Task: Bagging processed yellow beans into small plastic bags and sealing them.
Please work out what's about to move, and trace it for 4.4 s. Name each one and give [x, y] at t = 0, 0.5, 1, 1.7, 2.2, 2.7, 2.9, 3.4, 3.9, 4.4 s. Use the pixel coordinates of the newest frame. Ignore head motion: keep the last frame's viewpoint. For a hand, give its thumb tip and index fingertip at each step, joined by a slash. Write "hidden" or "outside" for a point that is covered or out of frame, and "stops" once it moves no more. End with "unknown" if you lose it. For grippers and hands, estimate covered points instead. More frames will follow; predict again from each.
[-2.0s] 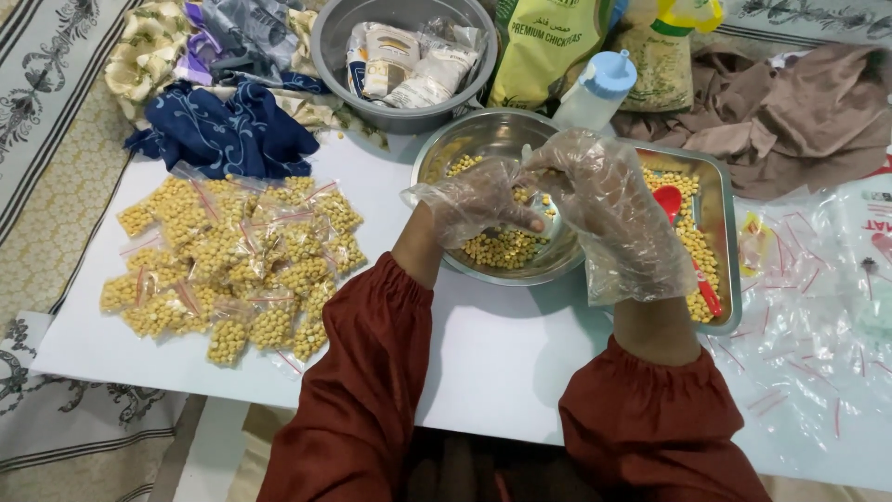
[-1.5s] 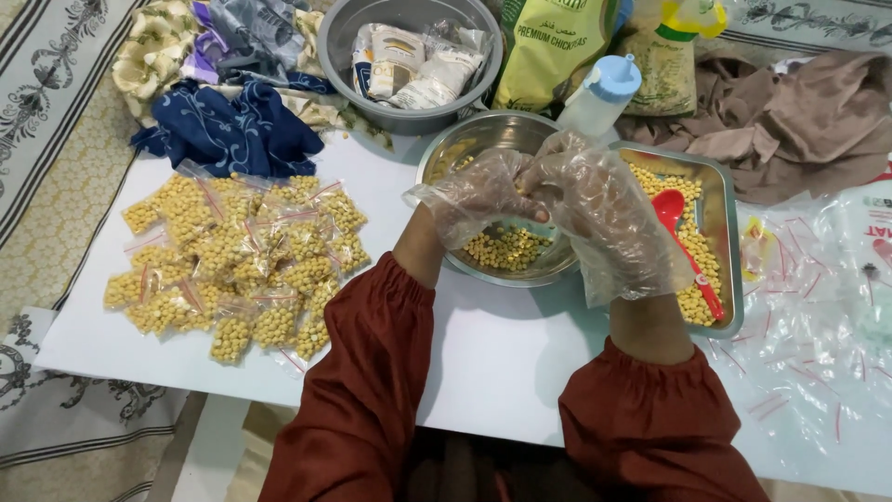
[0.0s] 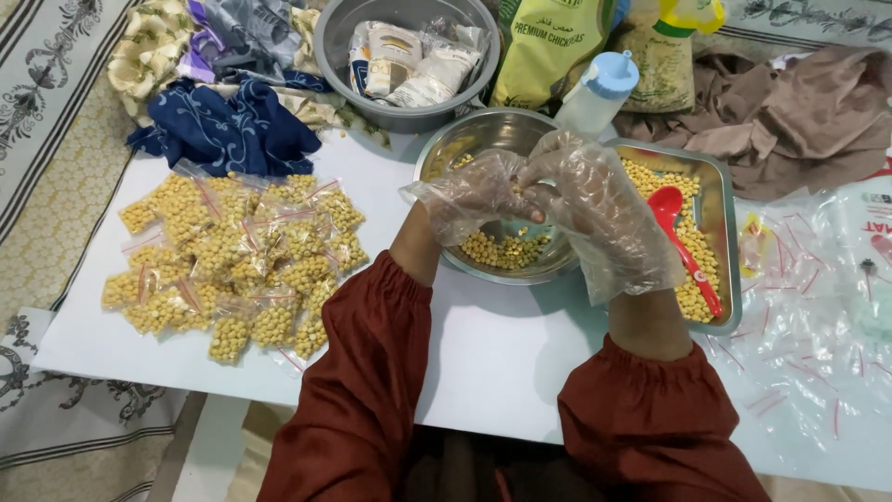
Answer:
small clear bag filled with yellow beans: [521, 190] [535, 192] [537, 174] [543, 158] [526, 167] [533, 164] [533, 158] stops
left hand: [553, 226]/[543, 197] [550, 177]/[550, 164] [539, 150]/[537, 158] [548, 175]/[542, 156] [534, 136]/[534, 139] [541, 139]/[540, 139] [545, 132]/[537, 137] [542, 138]/[537, 140] [545, 139]/[538, 141] [540, 140]/[544, 138]
right hand: [535, 201]/[531, 182] [551, 170]/[538, 167] [548, 151]/[545, 128] [562, 139]/[565, 100] [546, 157]/[551, 111] [549, 143]/[558, 97] [557, 143]/[566, 94] [553, 143]/[571, 93] [559, 141]/[574, 92] [560, 139]/[573, 94]

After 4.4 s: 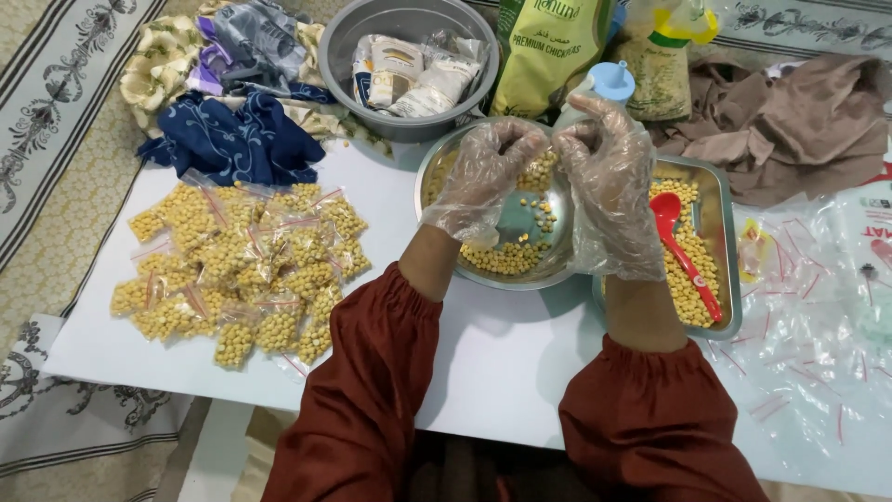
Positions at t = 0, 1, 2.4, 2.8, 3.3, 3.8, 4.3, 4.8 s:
small clear bag filled with yellow beans: [538, 166] [551, 153] [535, 164] [544, 150] [482, 142] [206, 166] [247, 194] hidden
left hand: [538, 147]/[542, 145] [563, 174]/[552, 155] [540, 131]/[537, 135] [553, 168]/[542, 161] [483, 153]/[480, 137] [196, 167]/[181, 145] [208, 181]/[196, 161] [528, 142]/[523, 128]
right hand: [558, 146]/[568, 102] [571, 126]/[572, 123] [559, 137]/[557, 131] [574, 140]/[571, 134] [512, 139]/[508, 141] [228, 157]/[234, 166] [273, 180]/[270, 182] [598, 169]/[584, 168]

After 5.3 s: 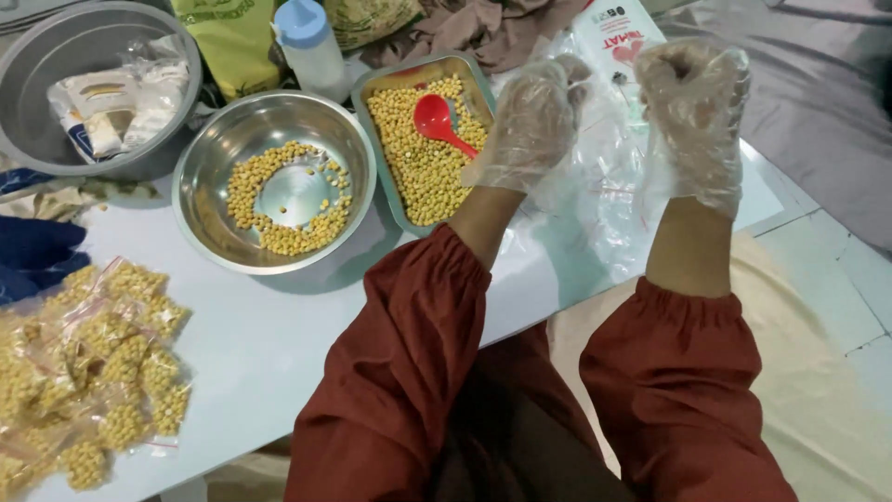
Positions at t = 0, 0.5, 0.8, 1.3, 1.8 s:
small empty clear zip bag: hidden [590, 133] [596, 126] [477, 92] [162, 165]
left hand: [576, 92]/[580, 80] [575, 143]/[572, 135] [584, 124]/[583, 100] [452, 76]/[450, 71] [103, 164]/[23, 141]
right hand: [640, 64]/[632, 67] [596, 130]/[588, 135] [613, 114]/[613, 122] [501, 67]/[497, 69] [197, 152]/[196, 149]

